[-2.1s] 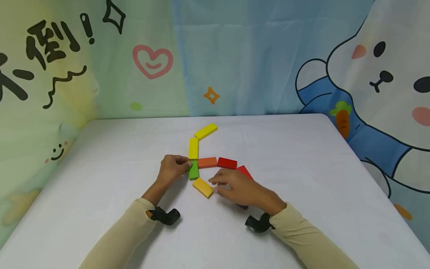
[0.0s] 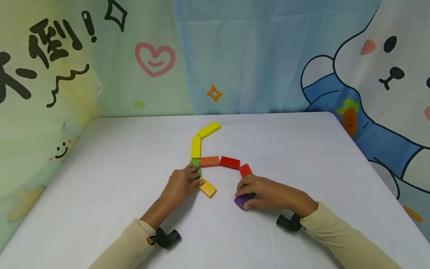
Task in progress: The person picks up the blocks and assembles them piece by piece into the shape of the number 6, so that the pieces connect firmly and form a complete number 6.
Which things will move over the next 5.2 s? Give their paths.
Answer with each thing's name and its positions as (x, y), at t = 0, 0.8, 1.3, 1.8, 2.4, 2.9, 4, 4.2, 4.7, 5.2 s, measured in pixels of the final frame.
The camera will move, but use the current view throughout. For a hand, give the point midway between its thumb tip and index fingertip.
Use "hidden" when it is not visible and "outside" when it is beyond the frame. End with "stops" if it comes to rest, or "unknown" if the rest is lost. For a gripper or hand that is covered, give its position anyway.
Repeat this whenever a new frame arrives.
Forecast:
purple block: (245, 200) (231, 193) (228, 191) stops
right hand: (245, 201) (231, 194) (228, 193) (226, 192) (226, 192) (225, 194) (228, 185) (238, 180) (251, 174) (250, 175)

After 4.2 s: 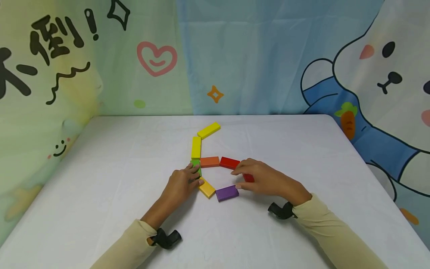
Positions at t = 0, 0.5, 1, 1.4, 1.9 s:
right hand: (239, 180) (251, 175) (250, 176) (247, 177) (243, 177)

